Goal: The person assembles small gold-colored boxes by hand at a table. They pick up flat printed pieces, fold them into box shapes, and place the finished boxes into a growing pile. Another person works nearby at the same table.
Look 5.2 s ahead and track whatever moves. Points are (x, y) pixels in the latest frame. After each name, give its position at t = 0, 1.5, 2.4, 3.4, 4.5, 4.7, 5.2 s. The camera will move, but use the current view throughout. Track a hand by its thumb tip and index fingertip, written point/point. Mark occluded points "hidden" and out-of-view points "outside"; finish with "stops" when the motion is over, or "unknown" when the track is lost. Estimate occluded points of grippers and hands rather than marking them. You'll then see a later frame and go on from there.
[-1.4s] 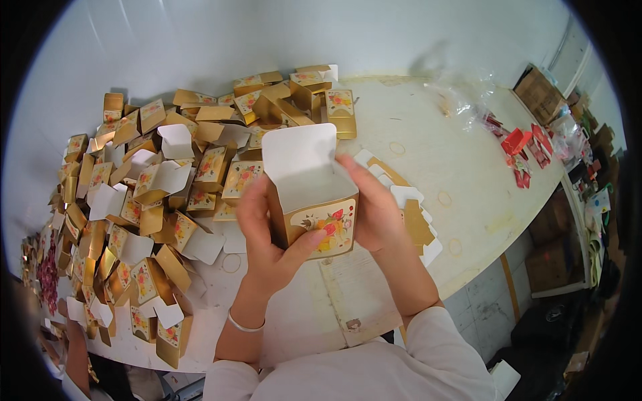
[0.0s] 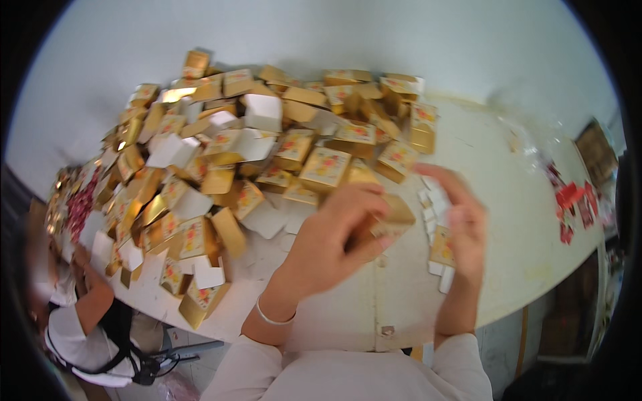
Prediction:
gold floral box: (442, 249) (403, 203) (386, 210) (386, 233) hidden hidden hidden
gold floral box: hidden (455, 258) (455, 258) (455, 258) (448, 263) (447, 263) (454, 239)
left hand: (378, 239)/(379, 210) (370, 257)/(381, 209) (341, 200)/(338, 176) (358, 201)/(347, 152) (184, 116)/(153, 86) (317, 171)/(312, 138) (419, 268)/(410, 195)
right hand: (448, 204)/(428, 176) (390, 205)/(403, 209) (387, 192)/(375, 154) (378, 202)/(360, 193) (431, 243)/(438, 244) (427, 245)/(437, 250) (434, 207)/(442, 226)

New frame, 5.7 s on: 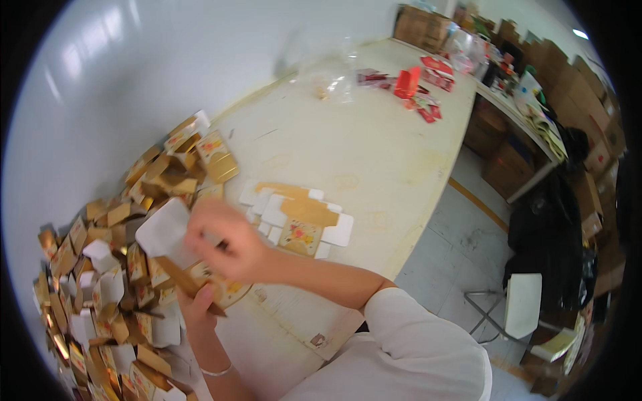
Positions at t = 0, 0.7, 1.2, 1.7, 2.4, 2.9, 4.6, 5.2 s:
gold floral box: (201, 271) (195, 275) (190, 287) (185, 300) hidden hidden hidden hidden
gold floral box: (305, 229) (305, 229) (305, 229) (305, 232) (305, 235) (303, 228) (249, 271) (200, 267)
left hand: (207, 287)/(195, 260) (202, 272)/(181, 263) (202, 283)/(156, 246) (201, 279)/(187, 265) (166, 294)/(142, 266) (220, 276)/(207, 253) (244, 299)/(257, 245) (202, 273)/(165, 247)
right hand: (189, 242)/(195, 240) (204, 247)/(178, 233) (194, 253)/(181, 250) (200, 267)/(187, 253) (282, 244)/(293, 235) (271, 256)/(277, 244) (208, 208)/(228, 229) (202, 200)/(187, 213)

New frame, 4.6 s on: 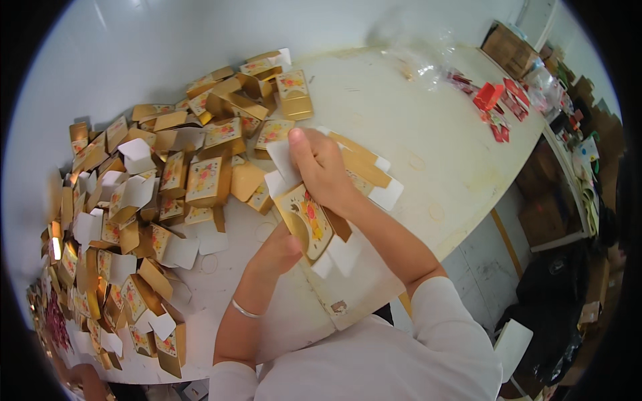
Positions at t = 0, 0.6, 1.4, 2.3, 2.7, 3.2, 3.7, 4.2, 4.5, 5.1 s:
gold floral box: (309, 213) (260, 191) (249, 210) (231, 225) hidden hidden hidden hidden hidden hidden
gold floral box: (363, 175) (363, 175) (363, 175) (363, 175) (348, 183) (348, 181) (278, 176) (265, 200) (243, 210) (244, 219)
left hand: (298, 239)/(318, 191) (259, 199)/(224, 161) (265, 201)/(233, 187) (244, 209)/(217, 180) (45, 185)/(16, 183) (305, 236)/(264, 164) (282, 215)/(251, 163) (252, 206)/(234, 197) (242, 213)/(195, 170) (246, 225)/(212, 174)
right hand: (289, 134)/(297, 164) (284, 124)/(260, 133) (291, 141)/(244, 165) (245, 218)/(220, 192) (332, 166)/(333, 163) (324, 161)/(335, 171) (297, 114)/(282, 100) (264, 172)/(244, 142) (260, 168)/(233, 172) (250, 189)/(231, 181)

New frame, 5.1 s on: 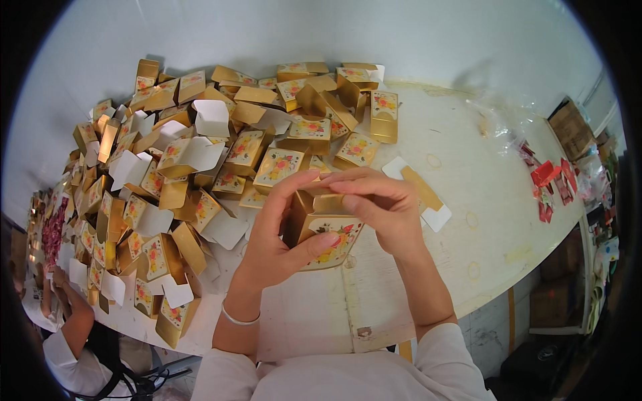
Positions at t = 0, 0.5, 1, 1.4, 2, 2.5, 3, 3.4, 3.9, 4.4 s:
gold floral box: (325, 229) (157, 125) hidden hidden hidden hidden hidden hidden hidden hidden
gold floral box: (419, 192) (419, 192) (423, 206) (364, 198) (345, 199) (341, 215) (338, 219) (329, 234) (163, 101) (163, 101)
left hand: (331, 236)/(313, 174) (161, 144)/(133, 117) (323, 214)/(318, 174) (369, 251)/(348, 176) (337, 211)/(326, 179) (339, 214)/(309, 176) (340, 219)/(312, 164) (317, 202)/(307, 181) (289, 321)/(275, 299) (290, 336)/(276, 315)
right hand: (347, 203)/(336, 191) (383, 182)/(374, 179) (395, 189)/(402, 193) (365, 202)/(370, 215) (367, 173)/(350, 146) (363, 185)/(346, 176) (356, 185)/(348, 175) (335, 241)/(319, 225) (291, 290)/(273, 270) (298, 315)/(282, 304)

